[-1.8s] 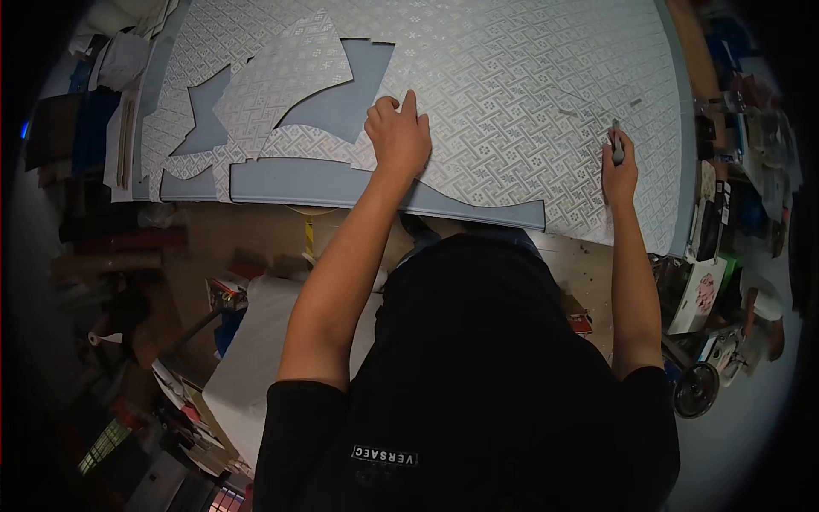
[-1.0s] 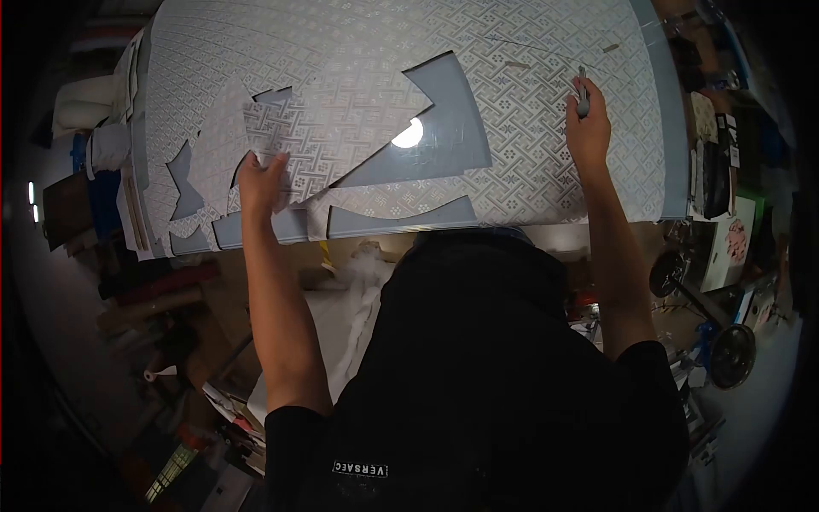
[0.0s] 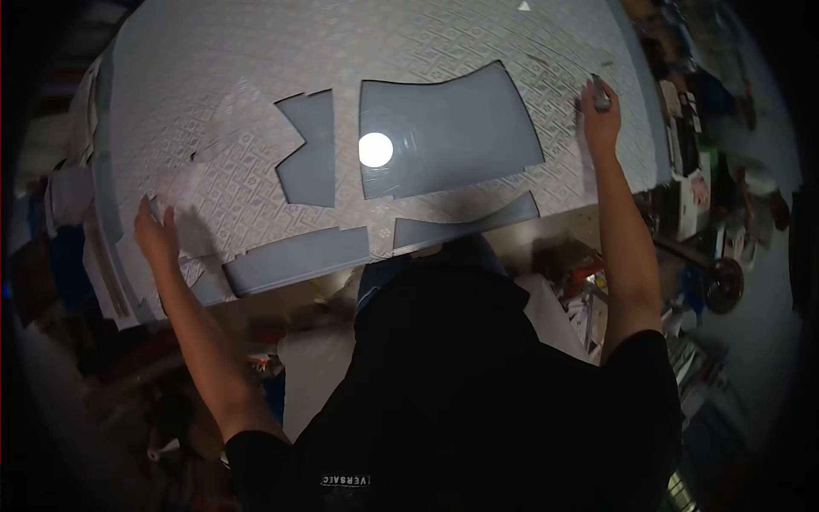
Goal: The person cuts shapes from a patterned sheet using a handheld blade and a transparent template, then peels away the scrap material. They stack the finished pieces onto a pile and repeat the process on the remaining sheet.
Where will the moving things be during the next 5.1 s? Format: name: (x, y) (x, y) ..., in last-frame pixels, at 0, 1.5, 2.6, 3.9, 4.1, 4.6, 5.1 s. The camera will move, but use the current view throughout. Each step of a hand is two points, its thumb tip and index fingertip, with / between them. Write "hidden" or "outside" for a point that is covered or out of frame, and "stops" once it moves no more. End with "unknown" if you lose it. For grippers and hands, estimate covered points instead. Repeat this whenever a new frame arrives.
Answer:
grey handheld cutting knife: (599, 95) (566, 160) (460, 26) (437, 21) stops
patterned cut piece: (224, 211) (238, 207) (195, 221) (138, 243) (144, 239) (123, 274) (143, 255)
patterned cut piece: (246, 134) (246, 134) (246, 134) (231, 180) (185, 190) (78, 314) (135, 253)
left hand: (165, 206)/(147, 197) (490, 218)/(500, 213) (224, 255)/(206, 241) (139, 270)/(129, 274) (141, 263)/(129, 264) (120, 276)/(122, 272) (125, 270)/(127, 270)
right hand: (585, 93)/(597, 85) (554, 156)/(563, 152) (448, 32)/(455, 14) (303, 114)/(313, 109) (236, 103)/(240, 94) (74, 270)/(67, 268) (170, 197)/(182, 184)

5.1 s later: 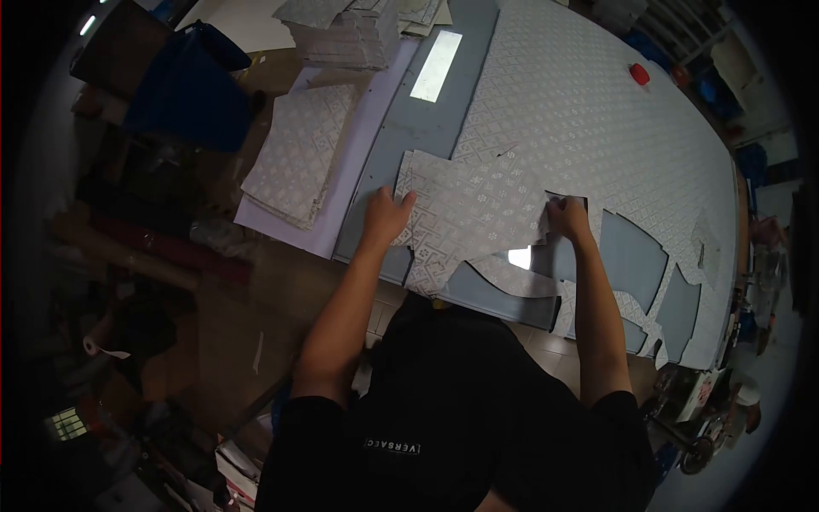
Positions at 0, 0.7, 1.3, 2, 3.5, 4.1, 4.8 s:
patterned cut piece: (442, 205) (522, 220) (512, 221) (311, 106) (290, 142) (286, 144) (313, 146)
patterned cut piece: (484, 207) (521, 219) (512, 221) (314, 105) (292, 143) (288, 147) hidden
left hand: (411, 194)/(390, 192) (450, 226)/(457, 212) (456, 233)/(450, 222) (257, 152)/(254, 144) (355, 123)/(331, 85) (359, 112)/(346, 86) (386, 136)/(388, 119)
right hand: (547, 205)/(560, 208) (553, 209)/(563, 192) (557, 231)/(555, 221) (569, 162)/(568, 140) (535, 260)/(532, 258) stops

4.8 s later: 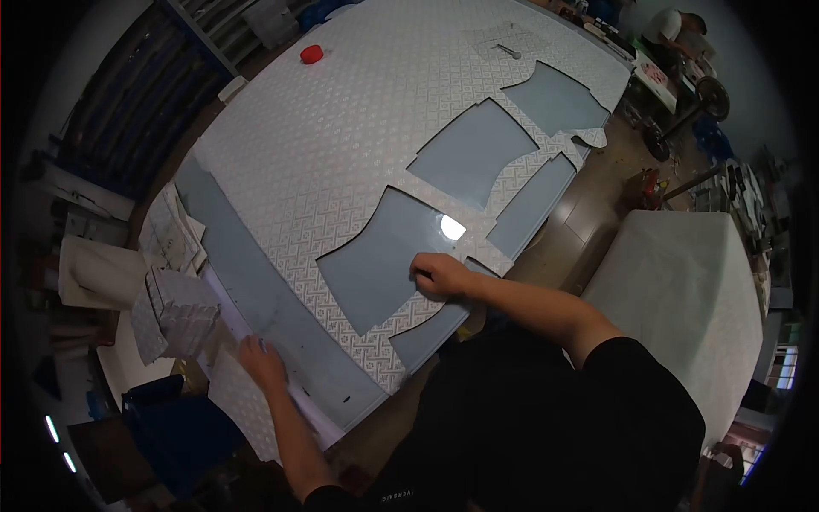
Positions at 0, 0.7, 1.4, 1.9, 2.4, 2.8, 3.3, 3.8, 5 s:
grey handheld cutting knife: (508, 51) (508, 51) (508, 51) (508, 51) (508, 51) (508, 51) (508, 51) (508, 51) (472, 68)
left hand: (265, 344)/(252, 336) (430, 274)/(401, 273) (462, 227)/(444, 218) (450, 204)/(428, 211) (488, 193)/(465, 197) (488, 197)/(465, 200) (486, 198)/(464, 198) (487, 197)/(464, 198) (460, 196)/(435, 200)
right hand: (418, 276)/(415, 271) (508, 175)/(499, 161) (543, 170)/(543, 142) (546, 130)/(539, 126) (535, 110)/(532, 116) (537, 110)/(534, 117) (541, 110)/(536, 115) (537, 109)/(533, 115) (475, 71)/(478, 72)

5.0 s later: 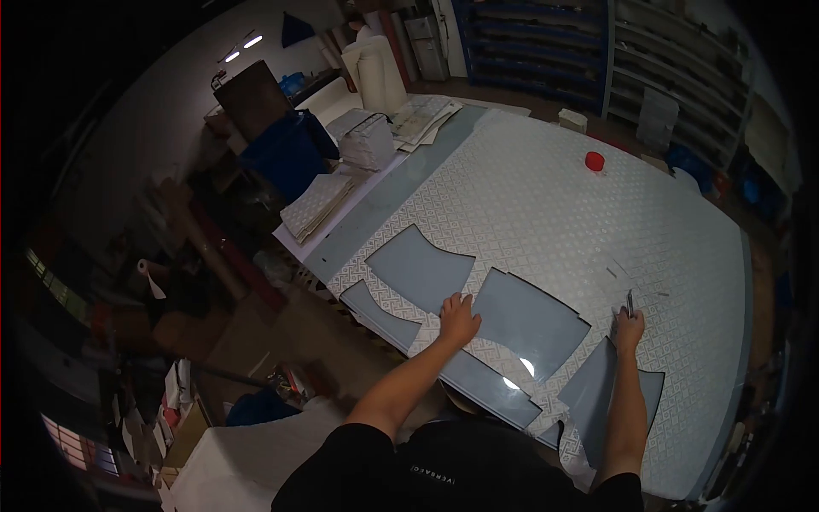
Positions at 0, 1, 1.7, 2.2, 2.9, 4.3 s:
grey handheld cutting knife: (630, 306) (599, 367) (604, 356) (583, 384) (601, 374) (514, 482)
large patterned sheet: (557, 224) (542, 224) (550, 235) (551, 251) (554, 261) (526, 317)
left hand: (477, 316)/(469, 295) (481, 278)/(483, 286) (482, 274)/(482, 277) (466, 300)/(466, 306) (463, 290)/(463, 297) (371, 351)/(370, 343)
right hand: (623, 307)/(626, 313) (589, 359)/(582, 364) (588, 353)/(592, 362) (573, 383)/(575, 391) (582, 379)/(585, 387) (510, 474)/(518, 469)

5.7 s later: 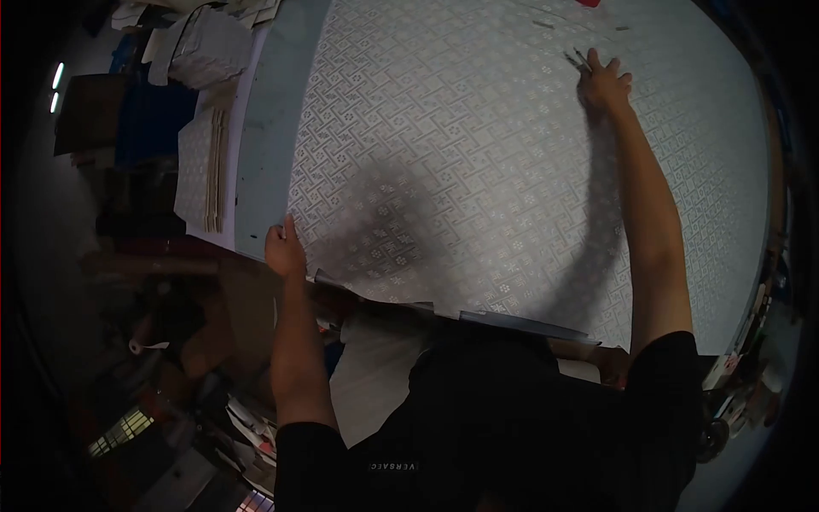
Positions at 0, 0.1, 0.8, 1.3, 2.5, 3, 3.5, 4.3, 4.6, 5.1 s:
grey handheld cutting knife: (580, 64) (579, 51) (449, 162) (373, 286) (469, 282) (516, 305) (465, 283) stops
transparent template: (578, 36) (577, 28) (431, 127) (361, 244) (368, 244) (380, 239) (379, 237) (379, 232) (385, 232) (392, 229)
left hand: (289, 215)/(285, 239) (289, 215)/(285, 240) (291, 221)/(288, 233) (296, 238)/(288, 226) (327, 256)/(318, 231) stops
right hand: (582, 69)/(589, 50) (580, 54)/(587, 38) (460, 169)/(456, 133) (393, 291)/(388, 259) (440, 289)/(454, 271) (483, 300)/(507, 281) (433, 281)/(456, 266) stops

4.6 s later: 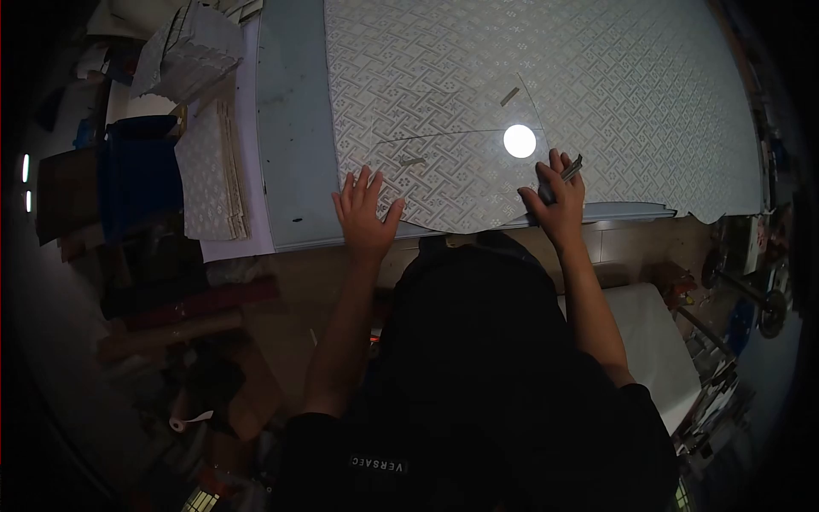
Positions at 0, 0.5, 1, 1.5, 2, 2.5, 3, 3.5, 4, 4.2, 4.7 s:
grey handheld cutting knife: (561, 178) (558, 179) (559, 180) (619, 201) (586, 208) (548, 207) (543, 205) (539, 212) (569, 204) (574, 193) (574, 190)
left hand: (401, 202)/(380, 175) (400, 203)/(378, 176) (401, 203)/(378, 176) (400, 203)/(378, 175) (401, 189)/(383, 171) (518, 177)/(516, 124) (519, 181)/(515, 117) (518, 179)/(516, 113) (521, 174)/(513, 111) (530, 168)/(512, 103) (532, 168)/(512, 99)
right hand: (526, 191)/(542, 165) (525, 192)/(542, 168) (524, 194)/(540, 169) (591, 185)/(596, 187) (579, 207)/(582, 200) (542, 210)/(549, 198) (538, 208)/(547, 202) (532, 208)/(540, 205) (561, 201)/(570, 197) (568, 192)/(576, 188) (567, 194)/(576, 188)

